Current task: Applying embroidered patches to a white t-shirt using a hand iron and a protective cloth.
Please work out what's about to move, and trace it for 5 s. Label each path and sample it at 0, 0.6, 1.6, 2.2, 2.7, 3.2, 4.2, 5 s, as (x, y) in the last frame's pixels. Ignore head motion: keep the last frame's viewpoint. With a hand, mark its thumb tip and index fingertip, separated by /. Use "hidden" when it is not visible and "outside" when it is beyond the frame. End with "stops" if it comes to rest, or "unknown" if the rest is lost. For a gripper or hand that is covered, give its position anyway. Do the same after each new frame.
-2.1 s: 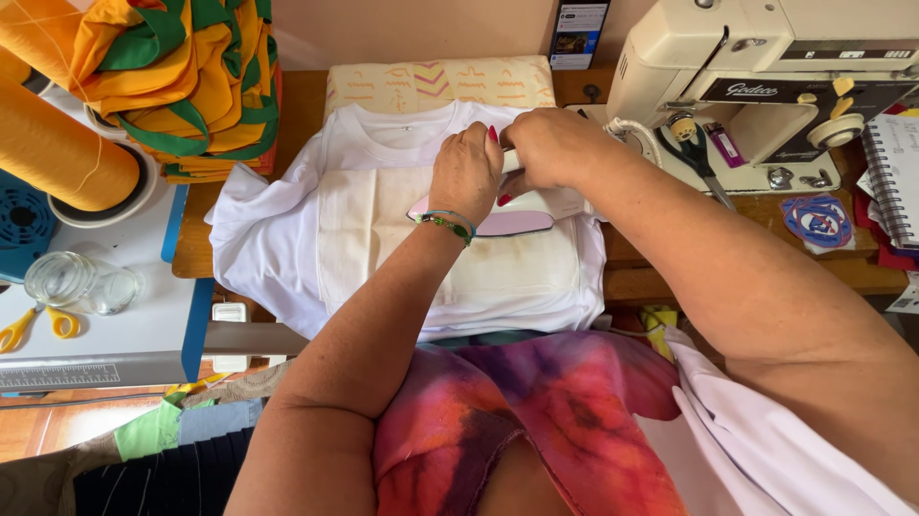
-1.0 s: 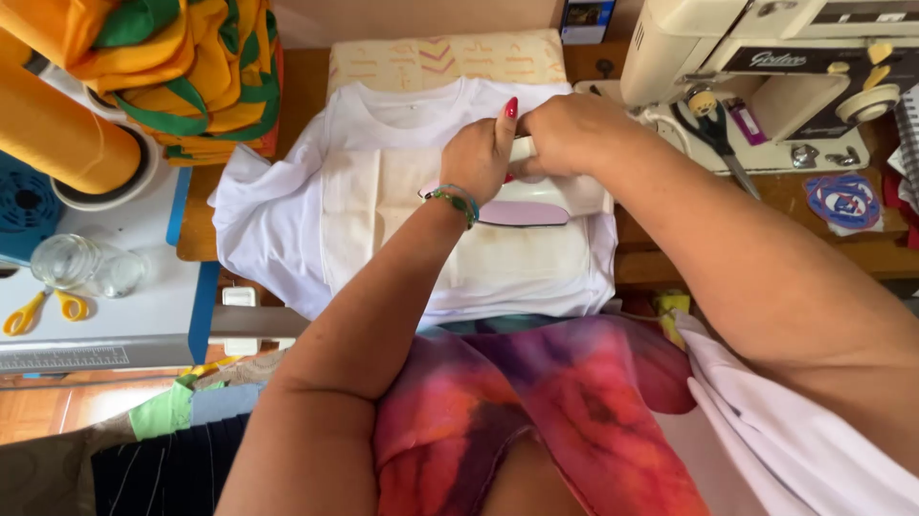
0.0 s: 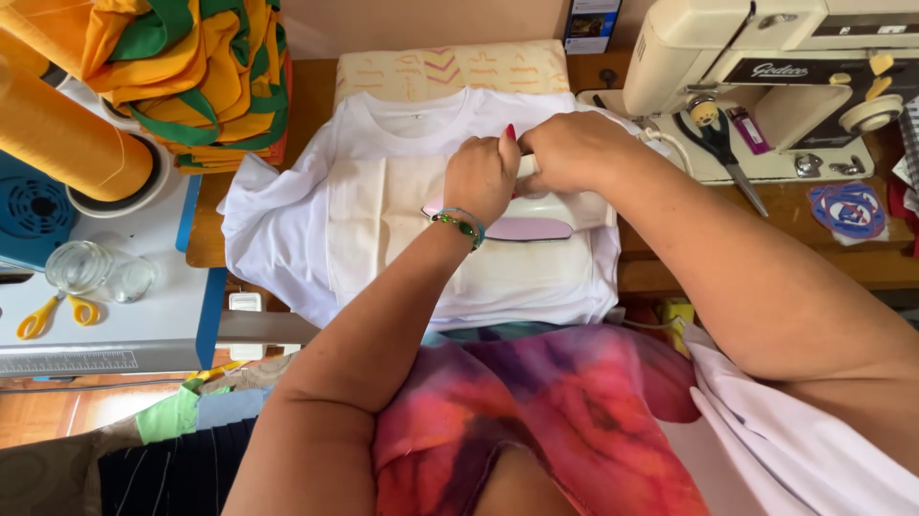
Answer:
white and lilac clothes iron: (523, 201) (518, 182) (519, 188) (499, 187) (507, 179) (506, 184) (487, 205) (488, 193)
left hand: (512, 132)/(503, 163) (509, 115)/(506, 145) (505, 128)/(502, 132) (478, 123)/(477, 146) (495, 107)/(490, 143) (491, 119)/(488, 127) (468, 149)/(464, 158) (463, 128)/(460, 154)
right hand: (518, 191)/(535, 166) (516, 178)/(526, 147) (519, 181)/(517, 149) (492, 180)/(496, 149) (506, 171)/(509, 138) (501, 174)/(510, 146) (470, 219)/(486, 174) (468, 206)/(482, 158)

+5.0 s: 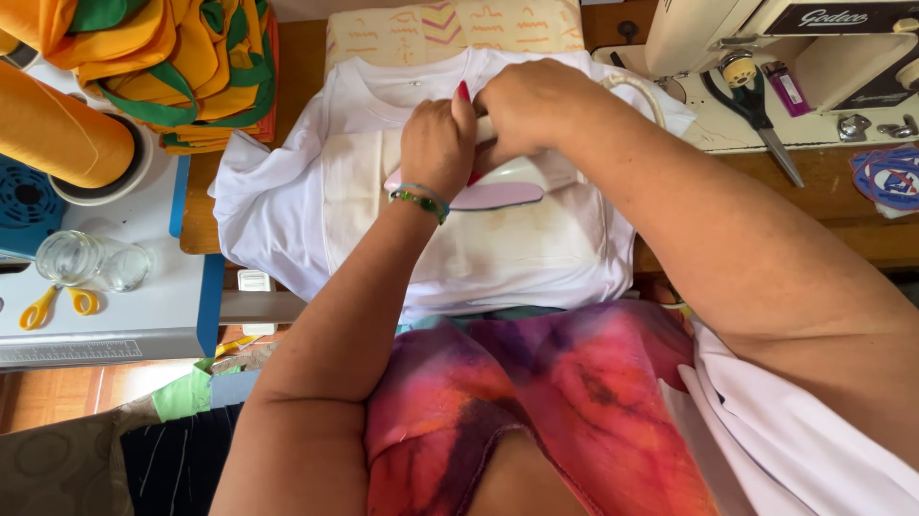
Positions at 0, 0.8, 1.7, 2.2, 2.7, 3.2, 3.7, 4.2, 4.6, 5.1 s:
white and lilac clothes iron: (492, 171) (487, 179) (506, 170) (502, 157) (501, 162) (502, 172) (508, 181) (504, 177) (508, 177) (506, 161)
left hand: (464, 98)/(461, 127) (462, 111)/(458, 132) (484, 109)/(482, 114) (490, 87)/(478, 114) (491, 84)/(481, 119) (491, 96)/(481, 130) (495, 105)/(486, 140) (493, 97)/(483, 131) (494, 111)/(487, 120) (495, 92)/(483, 124)
right hand: (469, 187)/(485, 133) (464, 195)/(484, 144) (488, 177)/(514, 137) (490, 157)/(513, 121) (489, 165)/(515, 128) (494, 182)/(511, 139) (497, 191)/(515, 148) (495, 178)/(514, 138) (493, 181)/(515, 141) (493, 167)/(516, 129)

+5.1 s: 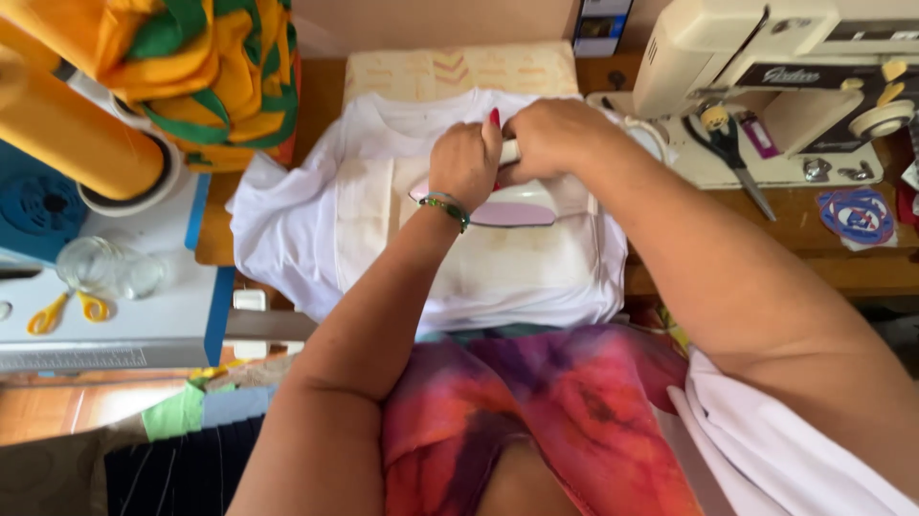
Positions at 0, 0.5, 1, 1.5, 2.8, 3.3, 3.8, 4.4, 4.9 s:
white and lilac clothes iron: (508, 188) (505, 196) (511, 203) (511, 212) (514, 208) (510, 193) (506, 192) (512, 214) (510, 217)
left hand: (499, 127)/(487, 156) (496, 130)/(486, 162) (491, 137)/(487, 177) (496, 147)/(489, 173) (498, 144)/(491, 168) (494, 131)/(489, 161) (490, 127)/(485, 165) (495, 147)/(487, 180) (501, 147)/(491, 175)
right hand: (498, 192)/(518, 159) (498, 200)/(519, 166) (499, 205)/(524, 175) (498, 213)/(521, 181) (500, 212)/(520, 177) (498, 199)/(517, 164) (495, 196)/(519, 165) (496, 215)/(525, 185) (500, 213)/(520, 181)

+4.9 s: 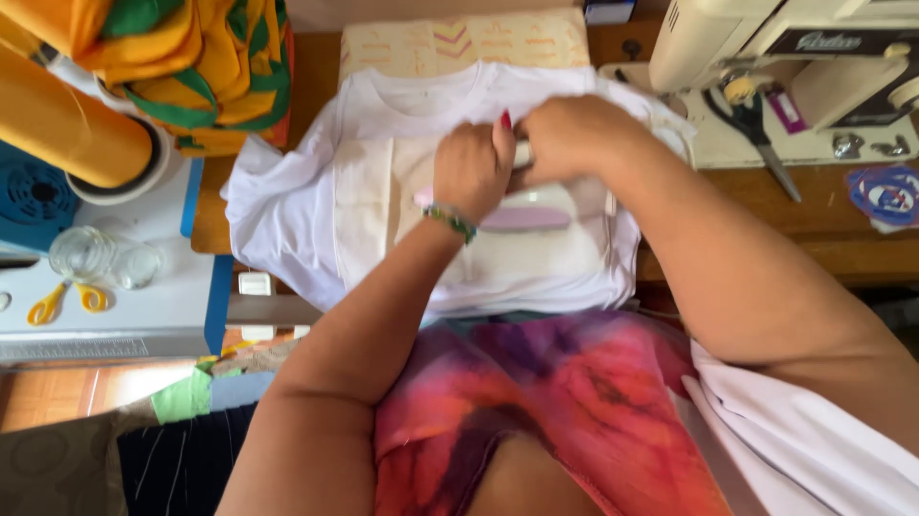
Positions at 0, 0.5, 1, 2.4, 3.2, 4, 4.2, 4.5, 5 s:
white and lilac clothes iron: (518, 192) (514, 166) (515, 169) (518, 164) (522, 158) (520, 172) (517, 152) (516, 174) (514, 150)
left hand: (508, 115)/(497, 146) (502, 97)/(497, 136) (500, 96)/(501, 123) (533, 85)/(519, 84) (528, 56)/(524, 99) (513, 77)/(519, 97) (509, 68)/(511, 97) (510, 83)/(514, 104) (512, 67)/(515, 87)
right hand: (507, 188)/(528, 152) (505, 171)/(525, 139) (500, 169)/(533, 138) (503, 102)/(544, 118) (514, 91)/(525, 103) (516, 101)/(526, 110) (514, 94)/(523, 105) (517, 109)/(527, 119) (517, 106)/(527, 116)

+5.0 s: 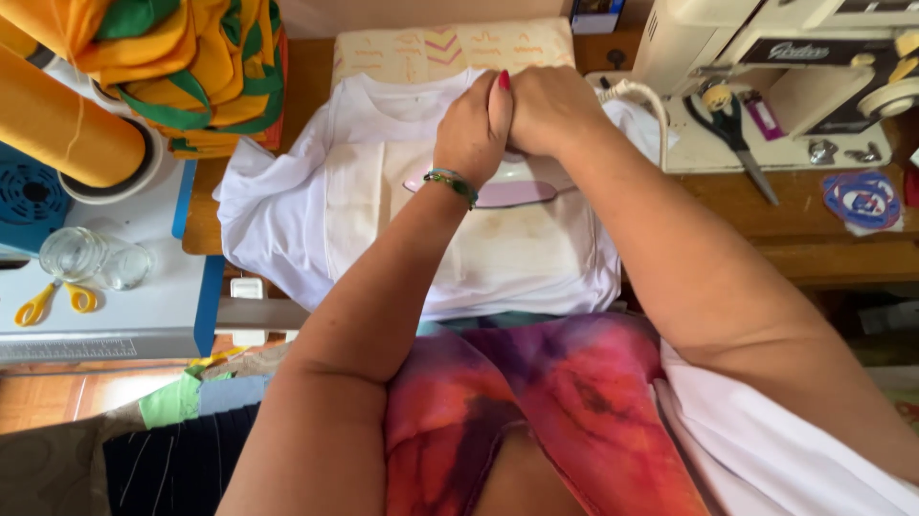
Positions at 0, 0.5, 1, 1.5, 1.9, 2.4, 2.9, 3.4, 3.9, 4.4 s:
white and lilac clothes iron: (507, 166) (509, 177) (508, 183) (509, 181) (506, 186) (504, 172) (508, 184) (507, 188) (508, 171) (505, 177)
left hand: (504, 87)/(507, 107) (509, 96)/(513, 109) (506, 105)/(514, 117) (507, 95)/(511, 113) (506, 101)/(509, 116) (507, 84)/(507, 112) (510, 99)/(511, 123) (509, 103)/(511, 126) (508, 92)/(506, 120) (508, 88)/(503, 122)
right hand: (509, 124)/(520, 134) (514, 134)/(525, 144) (518, 143)/(530, 150) (514, 142)/(526, 150) (518, 150)/(528, 157) (514, 143)/(522, 145) (515, 135)/(519, 138) (512, 134)/(519, 140) (505, 124)/(518, 134) (499, 119)/(516, 132)

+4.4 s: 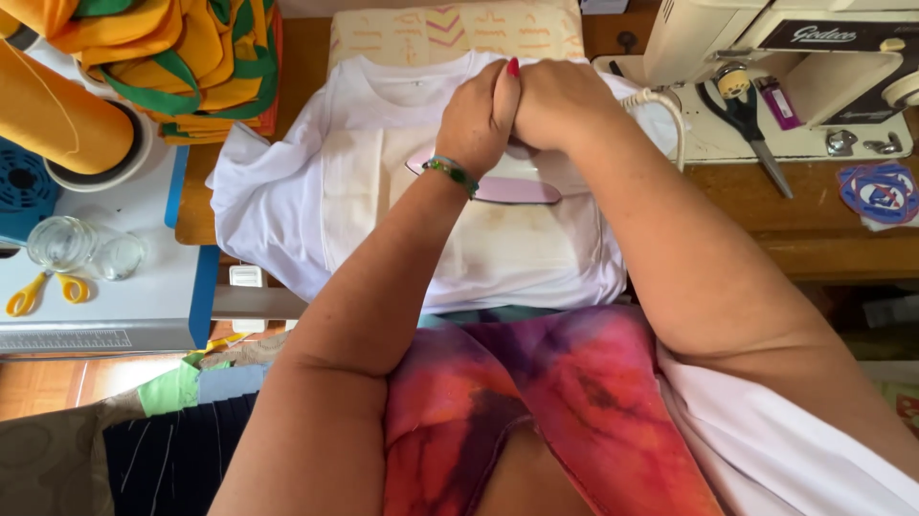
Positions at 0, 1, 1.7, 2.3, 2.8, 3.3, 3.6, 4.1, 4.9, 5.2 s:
white and lilac clothes iron: (510, 161) (505, 146) (509, 156) (514, 155) (517, 150) (520, 154) (521, 160) (520, 142) (520, 166) (520, 141)
left hand: (515, 63)/(508, 100) (520, 79)/(523, 81) (526, 83)/(524, 87) (520, 71)/(520, 92) (525, 67)/(529, 84) (523, 71)/(522, 95) (524, 79)/(525, 100) (523, 62)/(523, 81) (521, 88)/(524, 103) (521, 61)/(522, 82)
right hand: (505, 97)/(522, 112) (506, 106)/(532, 130) (497, 109)/(540, 134) (506, 101)/(536, 131) (526, 107)/(537, 117) (527, 113)/(535, 126) (530, 121)/(538, 134) (530, 104)/(540, 114) (530, 122)/(539, 141) (533, 102)/(540, 116)

